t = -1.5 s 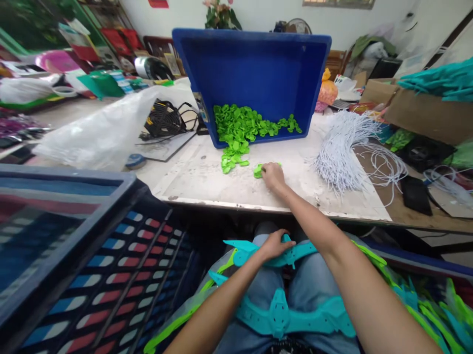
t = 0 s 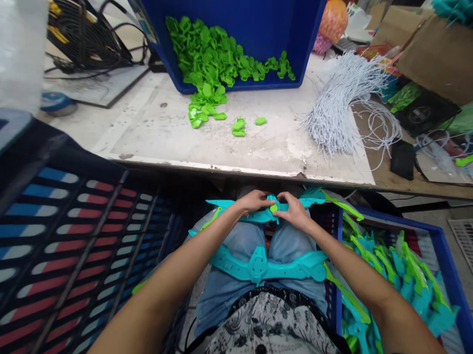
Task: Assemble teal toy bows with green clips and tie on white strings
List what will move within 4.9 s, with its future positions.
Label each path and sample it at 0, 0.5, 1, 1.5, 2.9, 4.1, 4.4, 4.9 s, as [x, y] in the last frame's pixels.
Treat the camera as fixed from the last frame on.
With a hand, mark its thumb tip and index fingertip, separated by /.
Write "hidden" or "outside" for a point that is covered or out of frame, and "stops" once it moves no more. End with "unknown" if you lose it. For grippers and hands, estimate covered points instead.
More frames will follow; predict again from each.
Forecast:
teal toy bow with green tips: [271, 208] [273, 208] [271, 208] [267, 208] [279, 217] [282, 213] [282, 214] [279, 205]
teal toy bow with green tips: [258, 265] [258, 265] [258, 265] [258, 265] [258, 265] [258, 265] [258, 265] [252, 281]
small green clip: [260, 121] [260, 121] [270, 134] [284, 150] [284, 216] hidden hidden hidden
left hand: [279, 203]/[277, 201] [274, 207]/[271, 193] [266, 219]/[274, 194] [249, 234]/[262, 224] [284, 211]/[279, 213] [287, 221]/[276, 212] [288, 222]/[277, 213] [272, 213]/[286, 206]
right hand: [272, 210]/[272, 196] [269, 184]/[267, 180] [272, 135]/[270, 136] [282, 160]/[278, 151] [285, 221]/[280, 213] [277, 223]/[282, 200] [278, 224]/[284, 200] [290, 272]/[292, 265]

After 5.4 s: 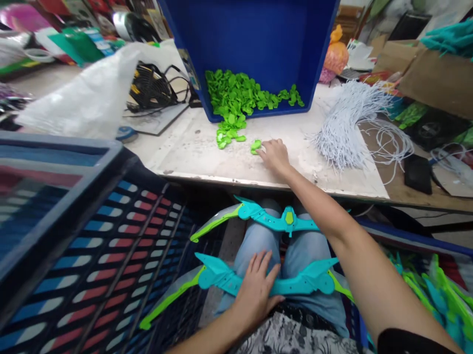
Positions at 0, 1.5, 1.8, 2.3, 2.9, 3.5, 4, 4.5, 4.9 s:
teal toy bow with green tips: [265, 285] [289, 271] [289, 269] [286, 267] [288, 272] [292, 272] [293, 274] [292, 275] [293, 271]
small green clip: [258, 144] [289, 272] [289, 272] [290, 271] [291, 270] hidden hidden hidden hidden
small green clip: [254, 151] [254, 151] [254, 151] [254, 151] [254, 151] [294, 170] [296, 197] [292, 273] [293, 278]
left hand: [280, 302]/[279, 268] [294, 268]/[293, 258] [293, 269]/[294, 257] [289, 263]/[290, 253] [288, 294]/[288, 258] [296, 279]/[284, 274] [296, 263]/[289, 268] [297, 265]/[293, 267] [296, 273]/[287, 265]
right hand: [259, 151]/[261, 148] [287, 276]/[290, 262] [286, 279]/[289, 244] [282, 275]/[285, 248] [265, 165]/[261, 160] [294, 172]/[297, 168] [294, 206]/[291, 199] [293, 283]/[290, 272] [288, 279]/[294, 249]

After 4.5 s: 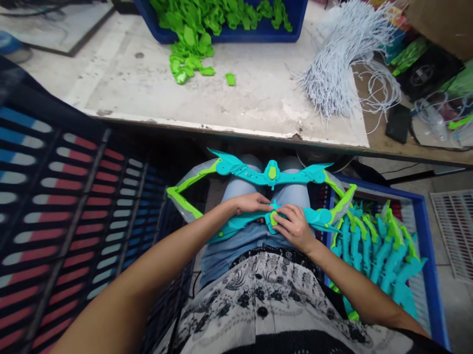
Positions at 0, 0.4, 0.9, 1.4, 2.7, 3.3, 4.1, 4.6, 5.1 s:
teal toy bow with green tips: [272, 175] [272, 175] [272, 175] [272, 175] [263, 176] stops
teal toy bow with green tips: [273, 219] [274, 217] [271, 217] [267, 210] [266, 211] [266, 211] [267, 211] [266, 212] [262, 217]
small green clip: [272, 172] [272, 172] [272, 172] [272, 172] [264, 173] stops
white string: hidden hidden hidden [374, 123] [360, 134] [375, 159] [359, 164] [237, 242] [280, 250]
left hand: [278, 210]/[274, 215] [277, 218]/[268, 214] [277, 223]/[271, 215] [264, 222]/[277, 214] [263, 188]/[258, 169] [329, 246]/[329, 246] [346, 242]/[341, 248] unknown
right hand: [274, 226]/[271, 218] [270, 225]/[275, 199] [268, 230]/[273, 206] [364, 149]/[357, 145] [358, 167]/[356, 171] [372, 247]/[365, 250] [350, 241]/[352, 233] [349, 243]/[354, 231] [389, 126]/[381, 125]

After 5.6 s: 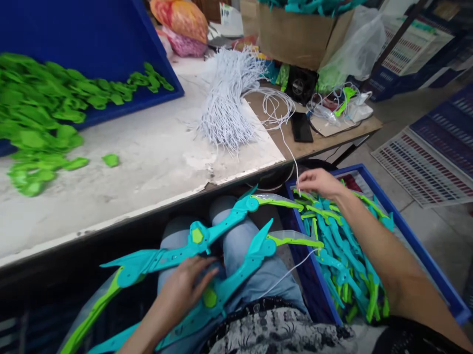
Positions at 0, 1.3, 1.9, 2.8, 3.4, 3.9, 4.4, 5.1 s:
teal toy bow with green tips: [197, 238] [199, 238] [205, 236] [211, 232] [210, 229] [208, 228] [192, 241] [159, 270]
white string: [287, 146] [291, 162] [213, 246] [194, 283] [148, 286] [142, 289] [145, 286] [137, 297]
left hand: [220, 271]/[222, 262] [274, 217]/[272, 222] [57, 325]/[74, 309] [46, 344]/[78, 337] outside outside outside outside
right hand: [295, 185]/[295, 184] [299, 214]/[302, 201] [275, 211]/[273, 198] [184, 265]/[162, 253] [184, 251]/[178, 242] [182, 253]/[178, 242] [182, 255]/[178, 244] outside

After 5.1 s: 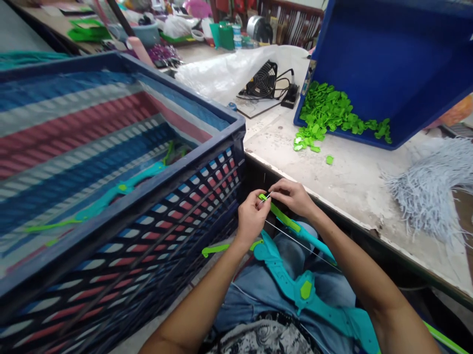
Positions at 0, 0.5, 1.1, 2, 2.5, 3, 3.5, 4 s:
teal toy bow with green tips: [325, 251] [332, 256] [338, 258] [342, 264] stops
teal toy bow with green tips: [305, 292] [305, 292] [305, 292] [305, 292] [305, 292] [303, 297] [307, 304] [310, 313]
white string: [244, 293] [244, 293] [244, 293] [244, 293] [244, 293] [265, 313] outside [270, 342]
white string: [314, 253] [318, 248] [352, 262] [361, 270] [355, 300] [300, 265] stops
left hand: [269, 199]/[267, 194] [273, 202]/[280, 205] [273, 186]/[271, 186] [281, 195]/[279, 194] [277, 203]/[279, 206] [235, 283]/[235, 286] [228, 267]/[229, 267] [237, 233]/[234, 236]
right hand: [270, 192]/[267, 191] [306, 157]/[307, 164] [279, 191]/[273, 192] [280, 191]/[275, 194] [282, 201]/[276, 204] [241, 243]/[236, 233] [242, 251]/[240, 238] [254, 250]/[251, 238]

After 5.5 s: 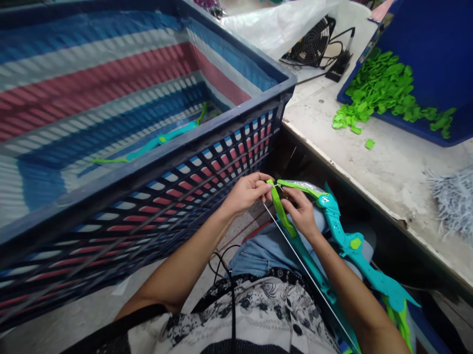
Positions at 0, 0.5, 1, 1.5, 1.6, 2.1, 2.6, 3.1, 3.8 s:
teal toy bow with green tips: [354, 245] [354, 245] [354, 245] [354, 245] [354, 245] [354, 245] [354, 245] [353, 247] [346, 256]
teal toy bow with green tips: [319, 277] [319, 279] [332, 282] [333, 279] [332, 278] [336, 276] [328, 287] [326, 285] [324, 291]
small green clip: [356, 243] [356, 243] [356, 243] [356, 243] [356, 243] [356, 243] [356, 243] [352, 249] [346, 258]
white string: [307, 270] [313, 258] [336, 279] [340, 279] [340, 278] [343, 273] [311, 280] [300, 287] [308, 320]
white string: [319, 234] [319, 234] hidden hidden hidden hidden hidden [313, 239] [358, 231]
left hand: [277, 184]/[274, 181] [279, 188]/[274, 186] [299, 168]/[295, 171] [304, 174]/[295, 176] [304, 174]/[295, 177] [303, 177]/[301, 177] [294, 190]/[294, 194] [291, 260]/[309, 262] [256, 252]/[265, 249]
right hand: [280, 201]/[279, 191] [299, 170]/[298, 175] [291, 188]/[288, 193] [300, 172]/[294, 174] [299, 172]/[292, 170] [301, 174]/[294, 178] [299, 184]/[295, 188] [340, 249]/[352, 236] [363, 240]/[358, 241]

